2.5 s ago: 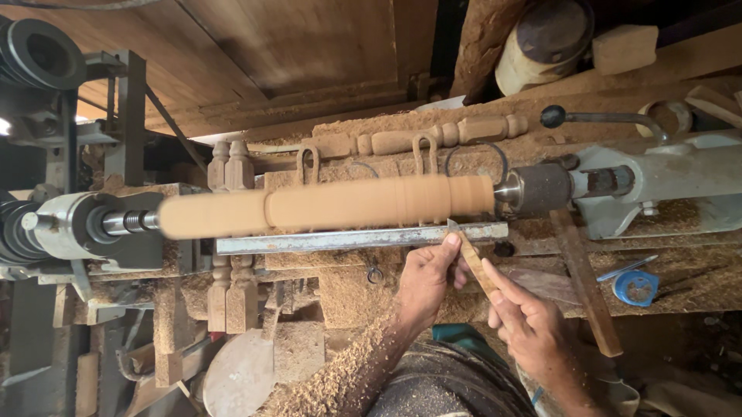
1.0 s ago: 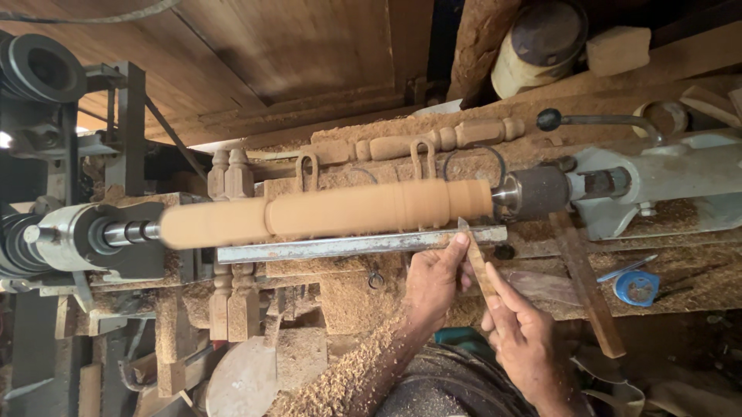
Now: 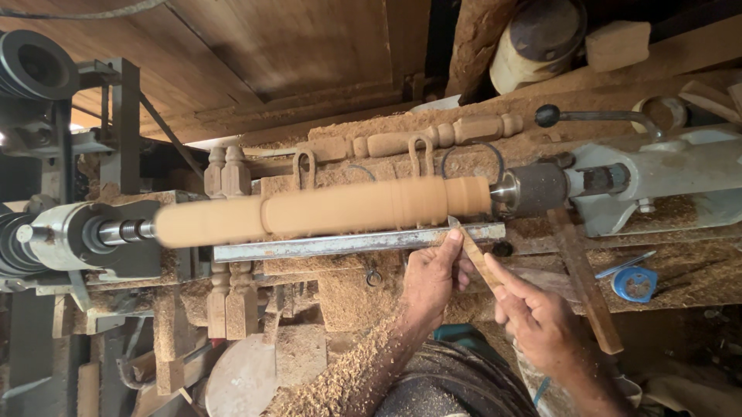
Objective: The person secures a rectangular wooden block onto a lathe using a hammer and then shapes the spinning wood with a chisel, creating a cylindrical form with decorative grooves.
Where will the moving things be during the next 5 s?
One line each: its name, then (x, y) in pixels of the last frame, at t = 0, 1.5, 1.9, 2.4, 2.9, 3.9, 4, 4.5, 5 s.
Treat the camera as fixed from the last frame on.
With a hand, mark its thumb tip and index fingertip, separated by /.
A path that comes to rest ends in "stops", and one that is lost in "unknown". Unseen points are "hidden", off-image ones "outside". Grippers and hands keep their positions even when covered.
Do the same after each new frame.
flat metal turning chisel: (479, 261) (490, 258) (510, 271) (508, 279) (477, 265) (489, 260) (490, 259) (482, 260) (483, 259)
left hand: (455, 234)/(469, 263) (466, 229)/(479, 261) (506, 276)/(510, 282) (498, 290)/(484, 259) (460, 238)/(472, 257) (476, 234)/(486, 256) (477, 234)/(488, 255) (465, 234)/(478, 254) (465, 233)/(477, 256)
right hand: (500, 297)/(492, 260) (505, 293)/(499, 259) (537, 299)/(534, 267) (512, 310)/(504, 292) (485, 290)/(479, 254) (493, 285)/(494, 252) (494, 286)/(495, 253) (492, 286)/(487, 251) (494, 284)/(486, 251)

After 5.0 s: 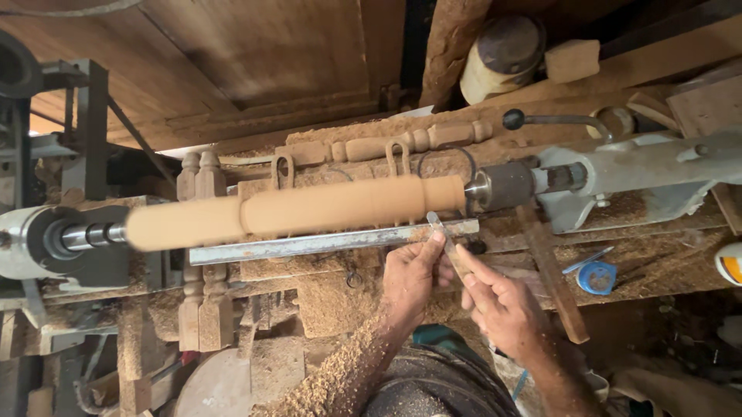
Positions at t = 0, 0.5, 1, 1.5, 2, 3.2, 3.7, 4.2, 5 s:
flat metal turning chisel: (457, 259) (470, 258) (464, 259) (461, 261) (465, 260) (443, 260) (448, 258) (453, 258) (437, 259)
left hand: (439, 234)/(452, 257) (457, 235)/(468, 256) (449, 235)/(460, 256) (445, 236)/(458, 258) (452, 238)/(462, 259) (427, 239)/(436, 256) (434, 237)/(443, 254) (439, 237)/(446, 253) (418, 239)/(425, 256)
right hand: (468, 283)/(460, 251) (477, 285)/(474, 253) (473, 286)/(470, 253) (468, 287)/(465, 257) (471, 288)/(466, 256) (451, 287)/(448, 254) (453, 283)/(454, 253) (456, 284)/(458, 249) (445, 285)/(440, 247)

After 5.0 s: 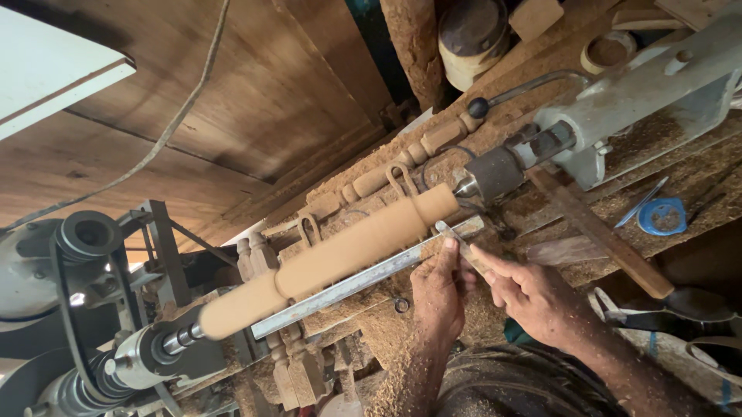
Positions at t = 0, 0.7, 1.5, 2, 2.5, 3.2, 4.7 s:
flat metal turning chisel: (474, 257) (482, 247) (509, 236) (513, 237) (502, 241) (490, 243) (514, 235)
left hand: (449, 245)/(463, 258) (459, 237)/(476, 245) (484, 220)/(502, 237) (489, 220)/(504, 233) (477, 225)/(494, 241) (468, 231)/(486, 244) (488, 219)/(506, 239)
right hand: (490, 280)/(473, 244) (507, 266)/(486, 236) (529, 257)/(514, 228) (531, 259)/(520, 227) (519, 263)/(503, 231) (510, 263)/(494, 236) (532, 256)/(519, 228)

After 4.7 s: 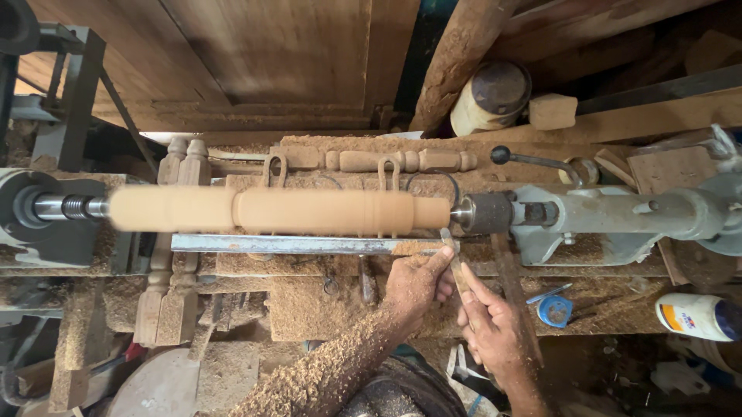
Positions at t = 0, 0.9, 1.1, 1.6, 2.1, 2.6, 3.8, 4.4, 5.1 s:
flat metal turning chisel: (459, 275) (489, 272) (575, 304) (583, 356) (554, 305) (469, 282) (428, 275) stops
left hand: (448, 250)/(452, 275) (431, 252)/(429, 261) (436, 213)/(435, 197) (420, 234)/(414, 213) (425, 237)/(420, 217) (432, 275)/(428, 268) (410, 249)/(420, 267) stops
right hand: (465, 299)/(462, 271) (489, 302)/(497, 264) (582, 318)/(573, 288) (563, 350)/(569, 328) (543, 315)/(523, 312) (479, 314)/(469, 304) (432, 293)/(429, 262) (432, 298)/(431, 266) (439, 295)/(433, 264)

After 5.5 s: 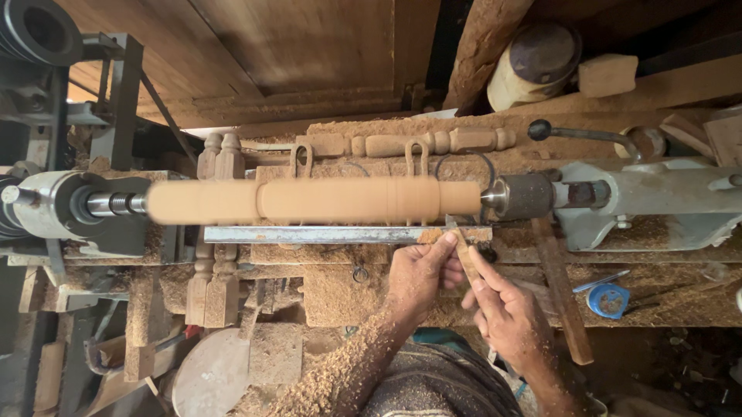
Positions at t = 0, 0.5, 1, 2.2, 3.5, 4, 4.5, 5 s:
flat metal turning chisel: (466, 259) (480, 260) (544, 287) (490, 295) (319, 282) (318, 271) stops
left hand: (449, 237)/(459, 257) (464, 236)/(474, 259) (543, 299)/(540, 280) (481, 343)/(483, 314) (304, 253)/(318, 260) (304, 241)/(314, 258) (307, 240)/(315, 260) (301, 236)/(311, 253)
right hand: (475, 286)/(472, 252) (485, 285)/(485, 253) (546, 303)/(538, 281) (499, 311)/(489, 303) (326, 319)/(333, 282) (321, 306)/(330, 275) (314, 306)/(327, 275) (314, 301)/(327, 270)

